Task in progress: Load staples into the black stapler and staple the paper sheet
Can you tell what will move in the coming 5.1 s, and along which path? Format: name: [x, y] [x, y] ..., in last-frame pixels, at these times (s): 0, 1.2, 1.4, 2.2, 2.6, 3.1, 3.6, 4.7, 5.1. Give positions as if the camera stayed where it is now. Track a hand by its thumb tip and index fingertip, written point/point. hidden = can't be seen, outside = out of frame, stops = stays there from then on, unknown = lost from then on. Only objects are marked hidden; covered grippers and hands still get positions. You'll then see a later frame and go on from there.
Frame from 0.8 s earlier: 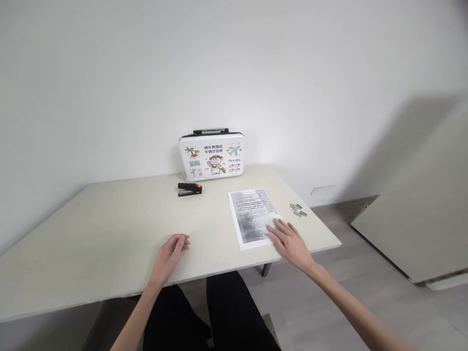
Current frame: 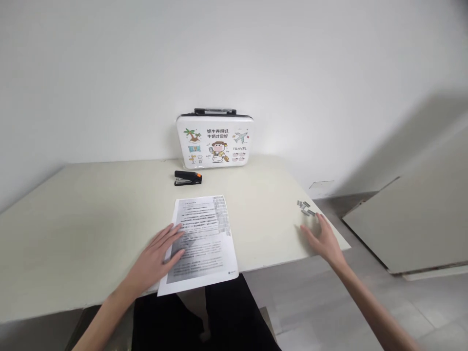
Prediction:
bunch of metal staple strips: [306, 209] [210, 186] [208, 189] [208, 193] [208, 194] [206, 194] [204, 195] stops
black stapler: [188, 177] [188, 177] [188, 177] [188, 177] [188, 177] [188, 177] [188, 177] [180, 192] [180, 192]
left hand: [182, 253]/[185, 233] [177, 254]/[183, 237] [177, 253]/[182, 236] [174, 251]/[180, 234] [173, 249]/[178, 234] [171, 250]/[176, 236] [170, 251]/[174, 238] stops
right hand: [301, 226]/[314, 212] [210, 184]/[208, 184] [208, 180]/[205, 183] [210, 180]/[208, 184] [211, 181]/[209, 185] [210, 183]/[208, 185] [209, 187]/[208, 187] [180, 193]/[176, 189] [182, 188]/[179, 184]

